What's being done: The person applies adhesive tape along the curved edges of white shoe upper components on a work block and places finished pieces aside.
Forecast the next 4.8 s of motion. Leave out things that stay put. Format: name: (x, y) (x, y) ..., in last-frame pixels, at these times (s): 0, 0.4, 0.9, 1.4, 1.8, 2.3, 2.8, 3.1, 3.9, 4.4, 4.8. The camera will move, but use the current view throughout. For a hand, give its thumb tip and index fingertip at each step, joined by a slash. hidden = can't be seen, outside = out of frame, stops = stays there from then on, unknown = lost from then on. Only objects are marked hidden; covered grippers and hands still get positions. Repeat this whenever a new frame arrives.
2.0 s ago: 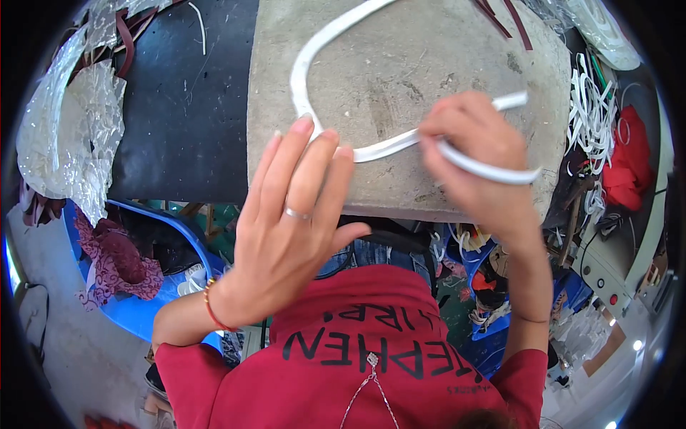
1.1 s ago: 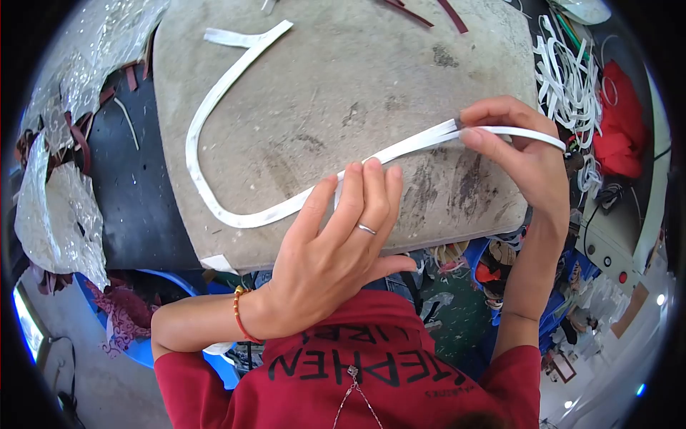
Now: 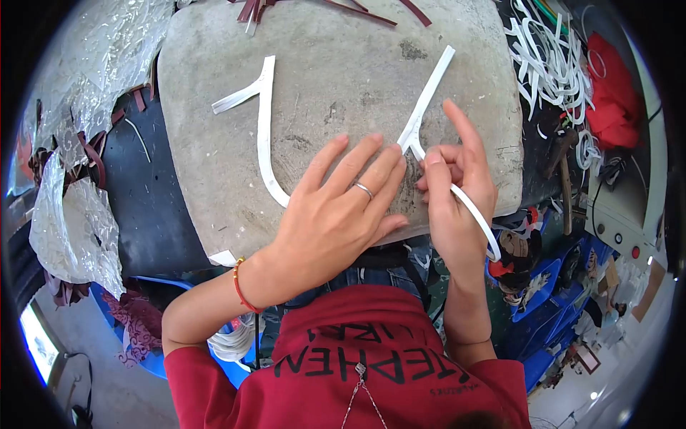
thin white tape roll: (477, 218) (469, 239) (475, 285) (588, 151) (597, 112) (610, 131) (478, 176) (521, 130) (435, 265) (382, 159) (398, 145)
white branched shoe strap: (319, 218) (307, 221) (311, 217) (425, 137) (529, 74) (529, 74) hidden hidden hidden hidden hidden
white branched shoe strap: hidden hidden hidden hidden hidden hidden (307, 48) outside (425, 197) (373, 207) (373, 200)
left hand: (395, 224)/(400, 162) (394, 245)/(417, 163) (412, 230)/(441, 169) outside unknown
right hand: (433, 154)/(450, 107) (440, 179)/(450, 170) (444, 232)/(461, 215) (567, 97)/(567, 99) (585, 80)/(593, 80) (599, 87)/(605, 86) (425, 127)/(439, 106) (470, 49)/(494, 30) (414, 232)/(397, 208) (308, 142)/(257, 97) (332, 137)/(334, 104)

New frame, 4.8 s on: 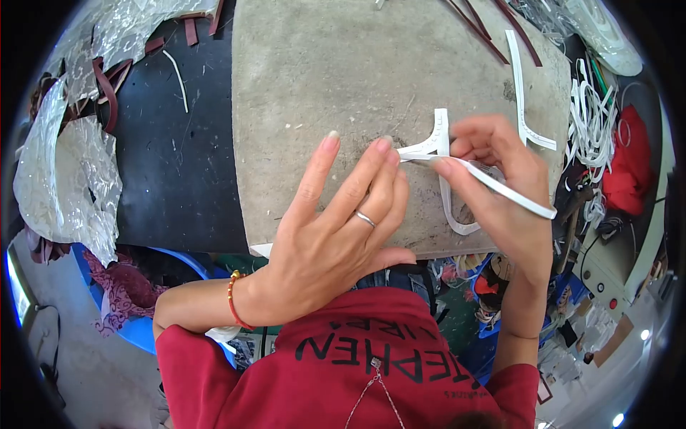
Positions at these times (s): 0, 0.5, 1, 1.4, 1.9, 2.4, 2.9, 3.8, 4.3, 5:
thin white tape roll: (506, 190) (526, 189) (494, 273) (485, 250) (479, 287) (503, 284) (510, 288) (485, 279) (450, 290) (483, 270)
white branched shoe strap: (467, 230) (474, 230) (485, 240) (482, 238) (488, 236) (482, 238) (486, 241) (429, 230) (403, 228) (400, 222)
left hand: (404, 256)/(398, 174) (400, 227)/(421, 160) (404, 234)/(421, 187) (394, 258)/(418, 185) (397, 276)/(437, 191) (415, 291)/(465, 239) (406, 272)/(466, 229) (389, 266)/(423, 231) (370, 282)/(393, 233) (377, 274)/(409, 235)
right hand: (444, 156)/(454, 124) (498, 129)/(501, 135) (462, 202)/(499, 139) (445, 175)/(463, 145) (455, 237)/(465, 237) (477, 247)/(488, 243) (490, 251)/(494, 243) (443, 242)/(448, 235) (416, 247)/(429, 240) (447, 237)/(448, 234)

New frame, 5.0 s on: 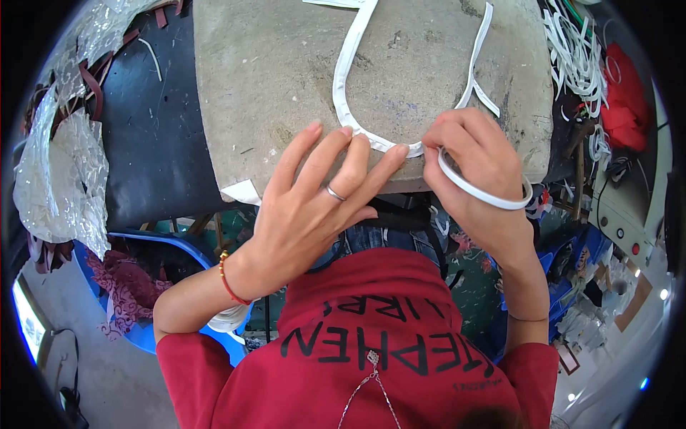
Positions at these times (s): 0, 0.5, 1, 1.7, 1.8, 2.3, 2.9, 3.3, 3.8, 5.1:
thin white tape roll: (485, 183) (489, 163) (518, 113) (541, 86) (545, 90) (554, 97) (560, 169) (553, 179) (566, 230) (619, 118)
white branched shoe strap: (377, 144) (333, 141) (333, 142) (348, 148) (352, 146) (360, 151) (432, 183) (434, 190) (451, 187) hidden
left hand: (366, 214)/(389, 155) (364, 208)/(375, 157) (372, 207)/(389, 159) (489, 182)/(480, 93) (491, 175)/(483, 85) (486, 165)/(485, 81) (484, 166)/(502, 121) (474, 165)/(504, 120) (494, 160)/(525, 129) unknown
right hand: (434, 153)/(433, 145) (425, 151)/(429, 126) (464, 108)/(466, 96) (497, 77)/(503, 71) (500, 76)/(504, 68) (522, 56)/(524, 57) (523, 118)/(521, 80) (525, 128)/(534, 111) (538, 162)/(549, 159) (606, 76)/(610, 72)

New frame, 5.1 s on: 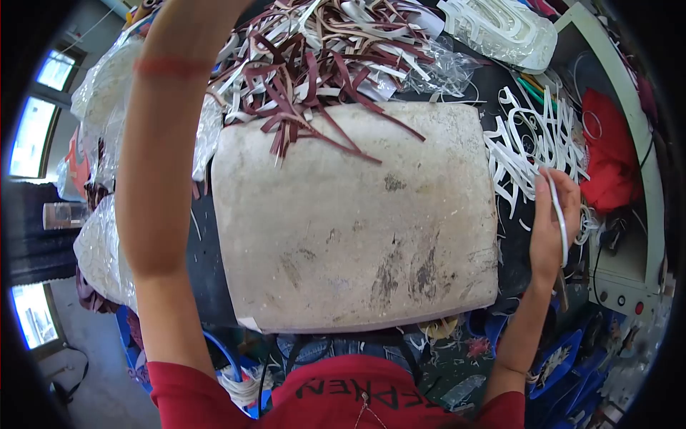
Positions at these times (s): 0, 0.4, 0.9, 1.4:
thin white tape roll: (560, 220) (441, 298) (372, 355) (455, 298)
white branched shoe strap: hidden (353, 296) (344, 325) (387, 282)
left hand: outside (321, 299)/(341, 292) (315, 289)/(310, 263) (331, 317)/(317, 289)
right hand: (541, 181)/(548, 171) (407, 267)/(416, 250) (339, 323)/(339, 314) (430, 257)/(442, 240)

